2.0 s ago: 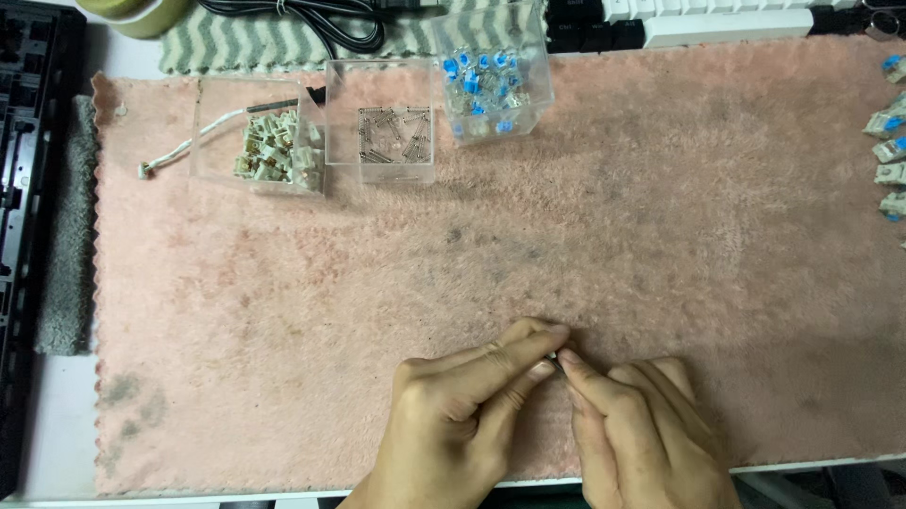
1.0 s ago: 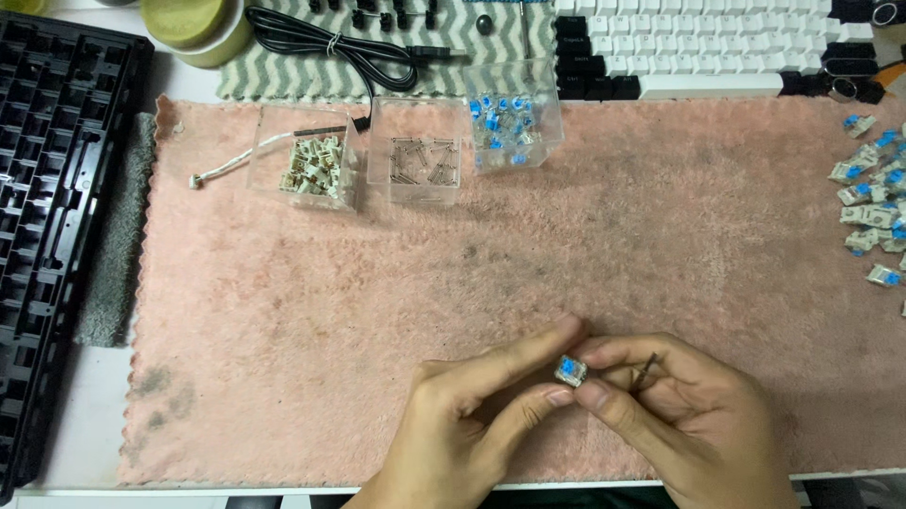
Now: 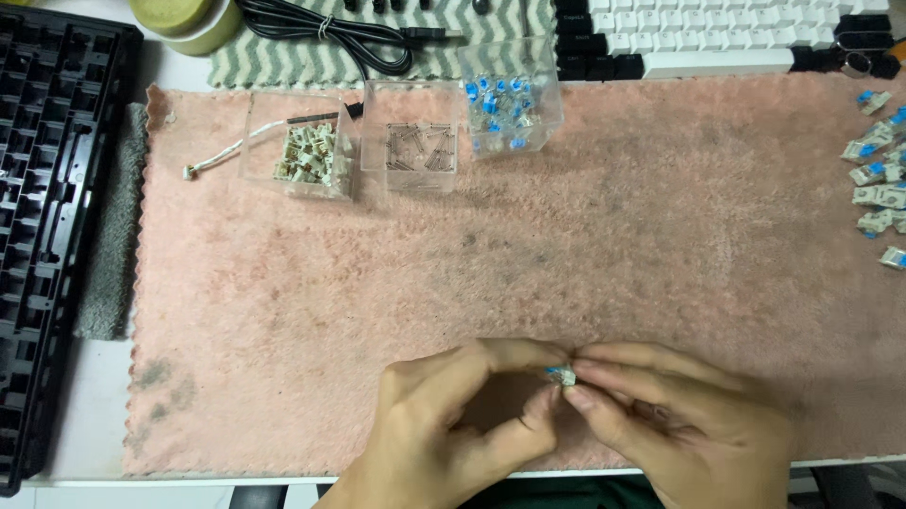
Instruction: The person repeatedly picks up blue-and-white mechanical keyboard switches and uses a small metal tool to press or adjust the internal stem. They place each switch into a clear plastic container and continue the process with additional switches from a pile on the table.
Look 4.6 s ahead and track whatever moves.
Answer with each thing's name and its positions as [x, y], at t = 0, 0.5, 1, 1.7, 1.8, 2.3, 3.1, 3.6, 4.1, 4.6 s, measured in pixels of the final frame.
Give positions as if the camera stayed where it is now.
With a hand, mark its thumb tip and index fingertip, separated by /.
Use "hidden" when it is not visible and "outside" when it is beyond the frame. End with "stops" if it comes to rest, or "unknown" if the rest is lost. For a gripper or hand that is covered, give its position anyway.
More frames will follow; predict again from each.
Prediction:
small metal pry tool: [660, 413] [644, 435] [639, 369] [569, 370] [569, 367] [562, 359] [570, 366] [550, 366] [554, 361] [552, 357]
blue-and-white keyboard switch: [562, 375] [565, 382] [552, 358] [524, 344] [522, 340] [518, 336] [513, 338] [512, 343] stops
left hand: [560, 403]/[558, 364] [574, 391]/[550, 374] [554, 378]/[554, 325] [537, 360]/[547, 334] [539, 359]/[541, 319] [536, 348]/[523, 324] [526, 345]/[529, 329] [530, 356]/[528, 329] [532, 359]/[530, 332] [529, 351]/[529, 334]
right hand: [569, 392]/[578, 368] [583, 413]/[577, 362] [613, 399]/[593, 326] [594, 382]/[570, 365] [583, 383]/[561, 357] [569, 368]/[554, 348] [574, 381]/[565, 367] [574, 387]/[564, 376] [584, 396]/[569, 370] [571, 367]/[564, 367]

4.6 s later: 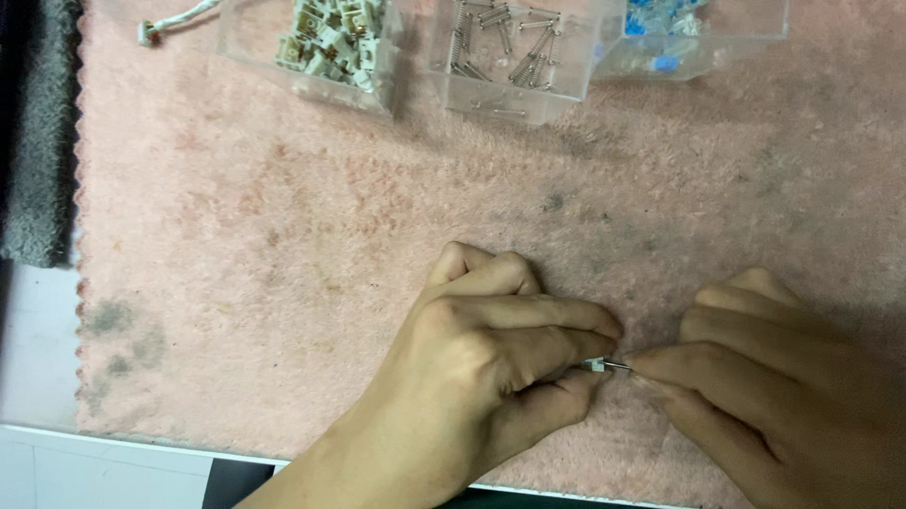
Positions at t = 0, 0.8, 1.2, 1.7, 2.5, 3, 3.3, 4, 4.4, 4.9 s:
small metal pry tool: [620, 366] [733, 334] [733, 329] [761, 319] outside outside hidden hidden hidden hidden
blue-and-white keyboard switch: [595, 365] [633, 367] [655, 349] [644, 336] [564, 282] [560, 276] [557, 272] outside hidden hidden
white switch bottom housing: hidden hidden hidden [651, 313] [727, 35] outside outside hidden hidden hidden
left hand: [616, 378]/[619, 354] [645, 402]/[653, 365] [669, 405]/[696, 367] [671, 415]/[680, 365] [583, 310]/[595, 266] [555, 303]/[588, 275] [557, 292]/[574, 213] outside outside outside
right hand: [645, 385]/[633, 381] [681, 363]/[671, 314] [655, 348]/[638, 301] [674, 344]/[645, 280] [773, 100]/[724, 12] outside outside outside outside outside

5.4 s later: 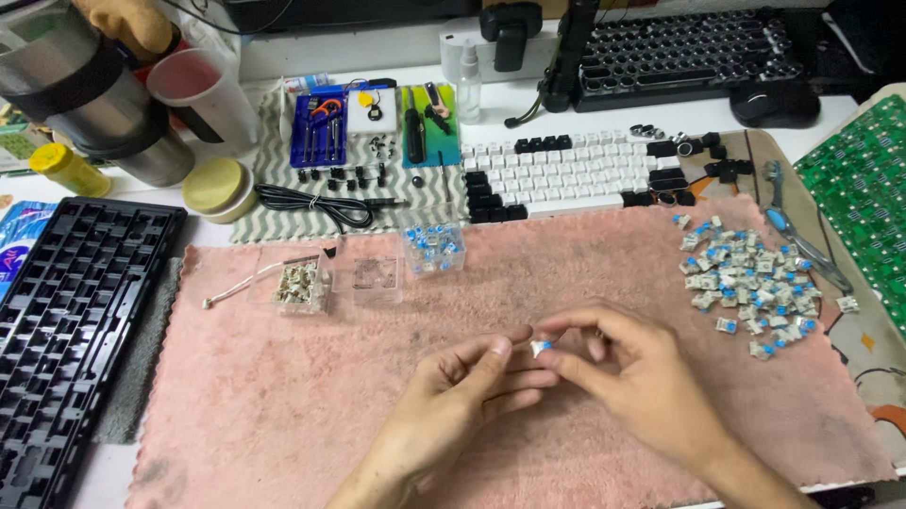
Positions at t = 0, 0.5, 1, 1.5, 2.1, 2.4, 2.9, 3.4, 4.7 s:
small metal pry tool: hidden [575, 348] [514, 400] [525, 413] [540, 431] [540, 427] [544, 410] [546, 416] [540, 424]
blue-and-white keyboard switch: [541, 348] [502, 363] [486, 393] [490, 399] [494, 407] [496, 410] [492, 404] stops
left hand: [505, 349]/[537, 338] [496, 375]/[514, 353] [495, 416]/[494, 384] [502, 414]/[495, 395] [506, 417]/[503, 402] [508, 421]/[504, 405] [487, 402]/[487, 393] [494, 414]/[501, 389] [492, 406]/[501, 394]
right hand: [547, 362]/[539, 328] [559, 376]/[540, 315] [530, 424]/[513, 392] [532, 414]/[519, 411] [541, 433]/[533, 427] [533, 425]/[528, 426] [539, 410]/[526, 407] [540, 415]/[527, 414] [536, 432]/[525, 432]

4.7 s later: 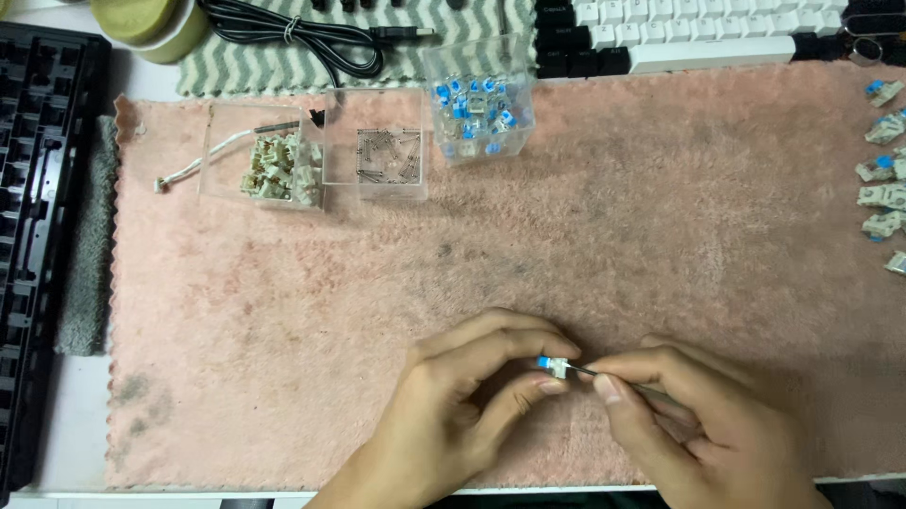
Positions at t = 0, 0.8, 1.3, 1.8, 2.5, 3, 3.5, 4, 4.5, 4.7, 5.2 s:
small metal pry tool: [609, 379] [631, 382] [588, 383] [594, 399] [605, 428] hidden hidden hidden hidden hidden hidden
blue-and-white keyboard switch: [553, 366] [562, 390] [558, 392] [548, 354] [546, 348] [544, 342] [518, 312] [403, 251] [403, 258] [407, 264] [378, 105]
left hand: [560, 380]/[572, 357] [577, 415]/[586, 385] [569, 405]/[579, 383] [554, 383]/[553, 342] [532, 379]/[548, 354] [519, 359]/[541, 315] [496, 335]/[516, 295] [396, 274]/[427, 240] [376, 268]/[415, 226] [388, 280]/[416, 238] [379, 126]/[377, 89]
right hand: [603, 389]/[585, 384] [606, 390]/[599, 399] [594, 403]/[595, 404] [634, 350]/[617, 330] [583, 387]/[543, 362] [570, 365]/[550, 336] [555, 347]/[557, 317] [436, 265]/[422, 228] [299, 110]/[268, 52] [243, 117]/[148, 18] [792, 147]/[770, 123]

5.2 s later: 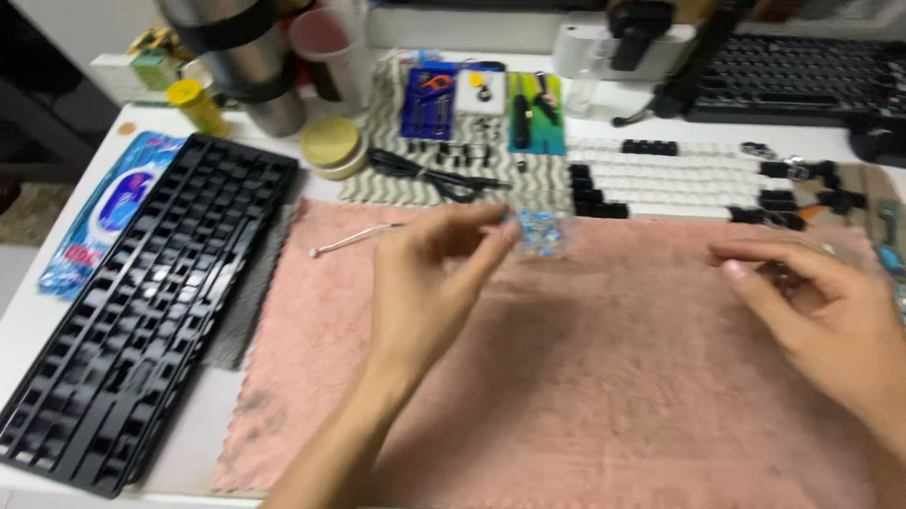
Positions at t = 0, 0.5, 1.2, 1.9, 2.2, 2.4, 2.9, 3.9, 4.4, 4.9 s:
small metal pry tool: hidden hidden [794, 385] [772, 429] [753, 419] [742, 423] [738, 440] [703, 446] [683, 454] [693, 453]
blue-and-white keyboard switch: hidden hidden [743, 372] [645, 367] [664, 378] [664, 395] [663, 402] [659, 424] [652, 427] [654, 435]
left hand: [513, 229]/[506, 212] [614, 305]/[644, 265] [712, 363]/[713, 338] [633, 367]/[650, 361] [655, 390]/[665, 364] [653, 396]/[675, 383] [671, 431]/[667, 390] [674, 438]/[674, 415] [667, 441]/[664, 423] [667, 451]/[667, 430]
right hand: [731, 267]/[717, 253] [846, 333]/[848, 305] [777, 387]/[755, 362] [720, 411]/[703, 393] [717, 414]/[705, 390] [726, 415]/[718, 408] [717, 434]/[701, 422] [683, 448]/[676, 446] [674, 454]/[672, 451] [671, 451]/[673, 465]

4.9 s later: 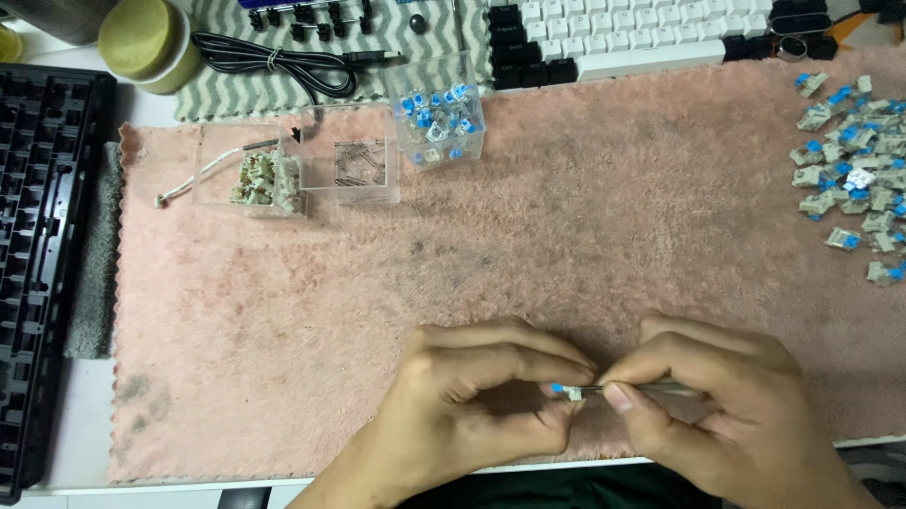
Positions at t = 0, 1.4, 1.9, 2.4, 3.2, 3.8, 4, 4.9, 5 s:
small metal pry tool: [634, 389] hidden [664, 343] [651, 362] [592, 397] hidden hidden [574, 340] [579, 341]
blue-and-white keyboard switch: [568, 390] [573, 362] [581, 369] [591, 360] hidden hidden [535, 312] [546, 321] [548, 322]
left hand: [581, 412]/[587, 382] [580, 393]/[570, 351] [586, 405]/[591, 342] [569, 390]/[596, 345] [567, 336]/[575, 308] [553, 354]/[557, 333] [537, 344]/[545, 282] [555, 344]/[557, 315] [558, 347]/[559, 318]
right hand: [605, 390]/[610, 403] [612, 365]/[592, 348] [596, 388]/[593, 358] [598, 378]/[612, 364] [593, 352]/[572, 322] [614, 373]/[560, 339] [620, 356]/[576, 285] [587, 342]/[579, 334] [584, 335]/[579, 335]

